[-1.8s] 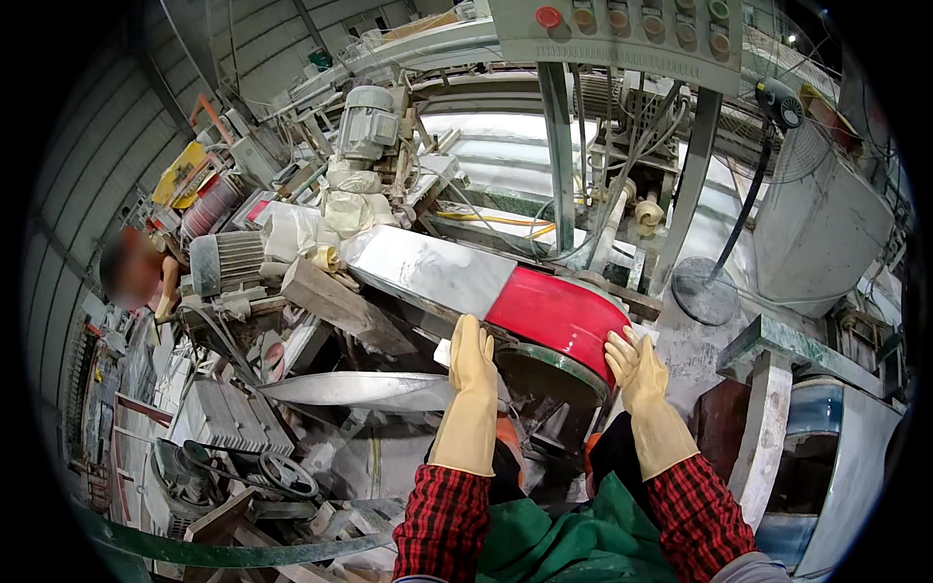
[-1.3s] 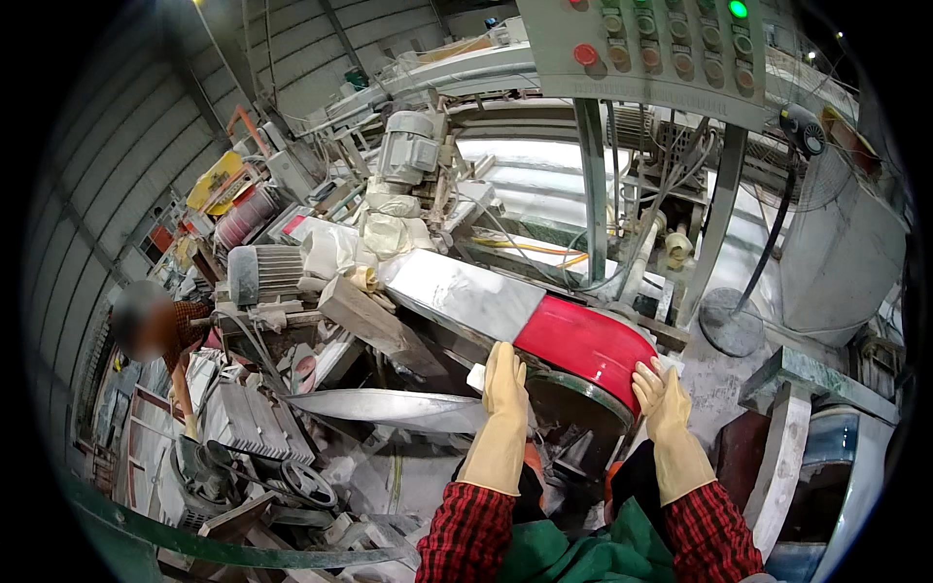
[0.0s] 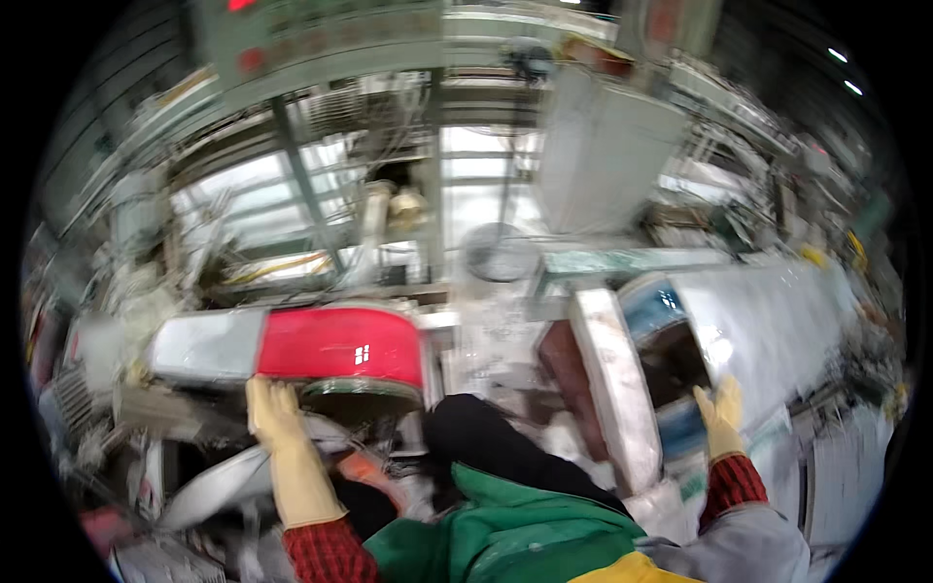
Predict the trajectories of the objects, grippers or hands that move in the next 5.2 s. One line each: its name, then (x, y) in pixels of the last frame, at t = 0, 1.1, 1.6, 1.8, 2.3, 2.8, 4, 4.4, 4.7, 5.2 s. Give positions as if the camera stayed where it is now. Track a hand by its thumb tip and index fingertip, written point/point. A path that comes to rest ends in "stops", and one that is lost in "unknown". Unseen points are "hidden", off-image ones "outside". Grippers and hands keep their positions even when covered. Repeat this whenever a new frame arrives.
right hand: (701, 389)/(724, 377) (704, 380)/(730, 361) (703, 379)/(727, 360) (709, 377)/(729, 357) (714, 427)/(735, 419) (714, 429)/(728, 427) (675, 320)/(685, 302) (663, 278)/(667, 279) (688, 276)/(693, 267) (691, 384)/(708, 350)

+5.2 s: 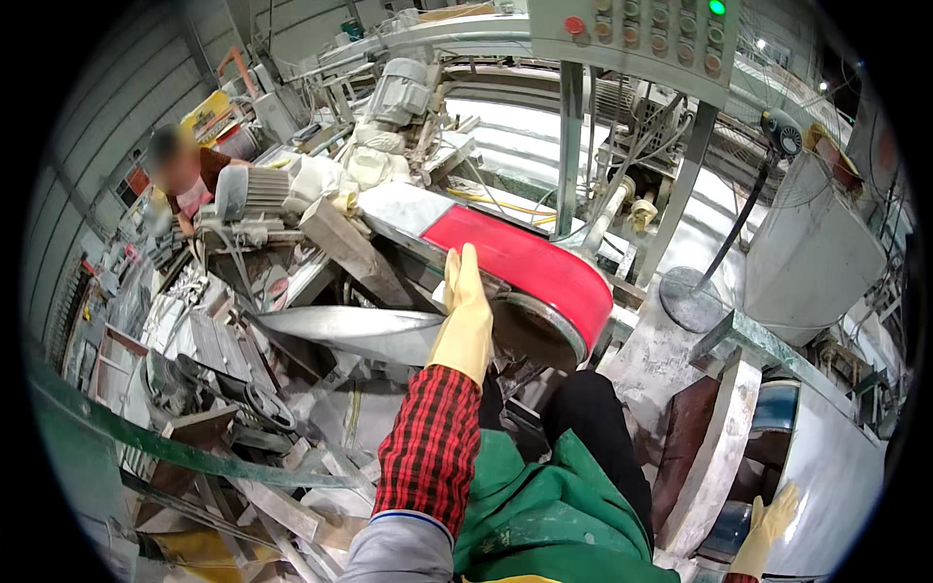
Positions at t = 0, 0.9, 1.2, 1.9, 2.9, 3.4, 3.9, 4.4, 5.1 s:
long white-grey marble strip: (799, 478) (802, 471) (808, 468) (828, 474) (809, 477) (677, 288) (493, 211) (473, 237) (471, 235)
left hand: (468, 250)/(458, 250) (420, 283)/(394, 255) (417, 307)/(393, 283) (408, 344)/(382, 328) (369, 339)/(346, 326) (394, 351)/(378, 334) (370, 364)/(362, 350) stops
right hand: (764, 504)/(795, 482) (778, 497)/(800, 482) (776, 496)/(801, 481) (810, 486)/(819, 474) (813, 504)/(822, 501) (718, 332)/(734, 327) (546, 236)/(549, 234) (502, 276)/(506, 248) (488, 261)/(490, 236)

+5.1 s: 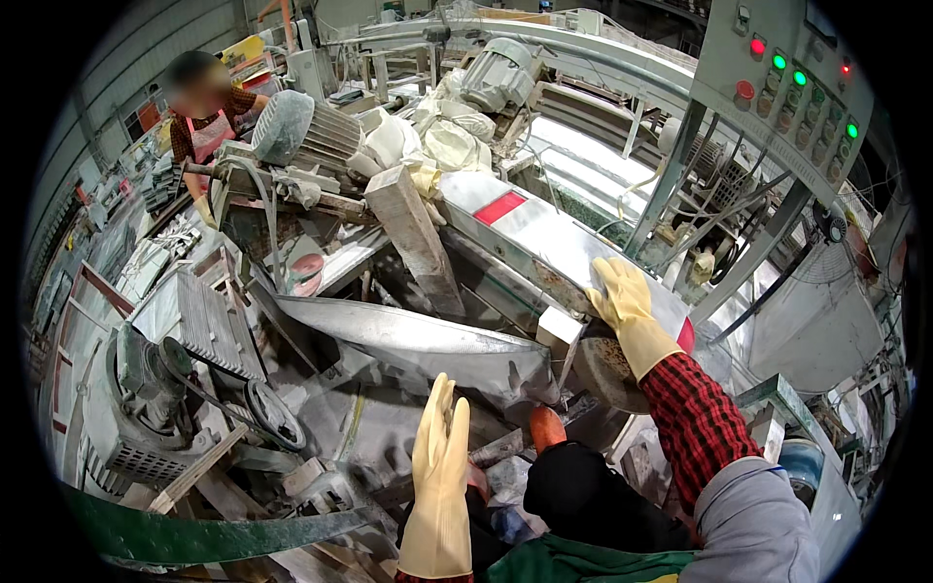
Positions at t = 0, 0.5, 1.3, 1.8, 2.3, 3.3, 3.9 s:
long white-grey marble strip: (583, 259) (591, 266) (559, 249) (587, 258) (618, 255) stops
left hand: (461, 403)/(445, 379) (461, 405)/(442, 379) (471, 401)/(452, 374) (501, 375)/(483, 352) (477, 382)/(455, 369) (458, 389)/(445, 381) (454, 389)/(443, 379)
right hand: (591, 291)/(600, 265) (684, 321)/(685, 346) (640, 306)/(643, 319) (642, 295)/(637, 321) (567, 349)/(558, 378) (551, 375)/(547, 391) (549, 381)/(549, 391)

